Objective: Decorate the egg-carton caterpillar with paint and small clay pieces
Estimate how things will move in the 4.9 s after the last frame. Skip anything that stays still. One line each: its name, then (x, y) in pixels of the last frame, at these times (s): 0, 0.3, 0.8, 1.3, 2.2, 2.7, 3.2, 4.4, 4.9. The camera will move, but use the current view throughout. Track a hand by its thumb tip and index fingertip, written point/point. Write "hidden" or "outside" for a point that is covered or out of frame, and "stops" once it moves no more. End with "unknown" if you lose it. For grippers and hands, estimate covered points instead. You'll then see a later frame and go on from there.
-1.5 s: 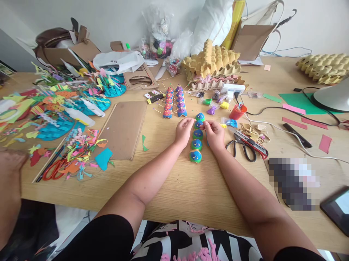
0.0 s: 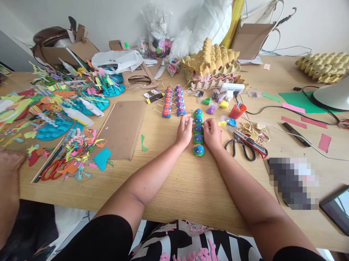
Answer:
left hand: (191, 116)/(191, 116) (191, 116)/(191, 115) (195, 118)/(195, 118) (204, 125)/(203, 124) (198, 120)/(198, 122) (199, 120)/(197, 123) (193, 116)/(197, 124) stops
right hand: (204, 123)/(204, 125) (204, 122)/(204, 124) (207, 119)/(206, 127) (206, 119)/(206, 130) (198, 125)/(197, 119) (198, 125)/(197, 118) (199, 124)/(196, 122) (202, 122)/(200, 125) (204, 120)/(203, 132)

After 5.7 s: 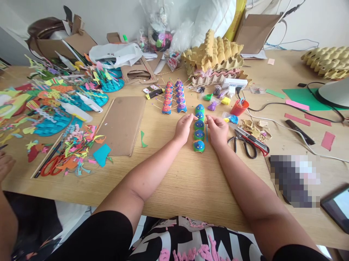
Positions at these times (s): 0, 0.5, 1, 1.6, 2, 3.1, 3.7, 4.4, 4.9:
left hand: (192, 112)/(196, 119) (193, 112)/(196, 120) (193, 113)/(197, 119) (193, 113)/(193, 113) (192, 114)/(192, 114) (196, 117)/(196, 116) (198, 119)/(197, 121) (196, 118)/(198, 118) (201, 121)/(202, 117)
right hand: (207, 115)/(205, 118) (208, 115)/(206, 126) (209, 114)/(204, 122) (211, 113)/(207, 121) (207, 115)/(206, 123) (204, 118)/(205, 119) (200, 121)/(200, 121) (202, 119)/(202, 120) (201, 118)/(202, 124)

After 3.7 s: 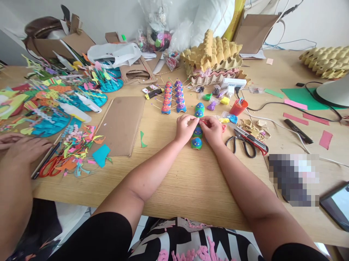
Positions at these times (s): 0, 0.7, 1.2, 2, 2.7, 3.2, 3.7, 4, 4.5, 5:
right hand: (199, 121)/(199, 121) (201, 119)/(201, 120) (201, 118)/(202, 124) (205, 116)/(201, 126) (201, 117)/(202, 121) (206, 116)/(202, 125) (203, 116)/(202, 124) (201, 118)/(202, 121) (202, 117)/(203, 124) (203, 115)/(202, 125)

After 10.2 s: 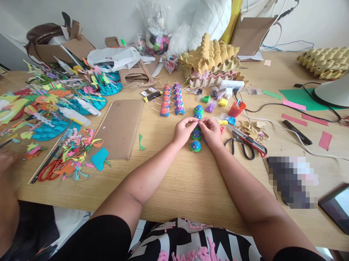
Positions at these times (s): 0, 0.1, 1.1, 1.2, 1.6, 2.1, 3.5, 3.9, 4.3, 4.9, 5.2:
right hand: (198, 121)/(199, 122) (198, 121)/(199, 122) (199, 119)/(199, 124) (199, 119)/(199, 124) (200, 118)/(202, 128) (200, 118)/(202, 129) (210, 113)/(208, 123) (198, 120)/(199, 125) (201, 118)/(203, 125) (204, 116)/(203, 125) (199, 120)/(198, 117)

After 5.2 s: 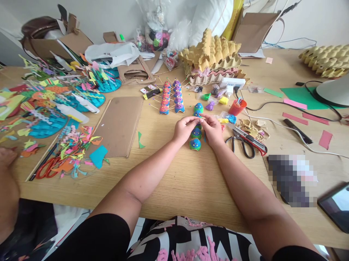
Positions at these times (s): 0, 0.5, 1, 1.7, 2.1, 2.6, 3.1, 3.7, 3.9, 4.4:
right hand: (199, 118)/(198, 115) (201, 117)/(201, 121) (202, 115)/(204, 122) (206, 114)/(202, 120) (197, 121)/(197, 116) (198, 119)/(198, 118) (199, 119)/(198, 119) (200, 118)/(197, 117) (197, 120)/(197, 117) (198, 119)/(200, 122)

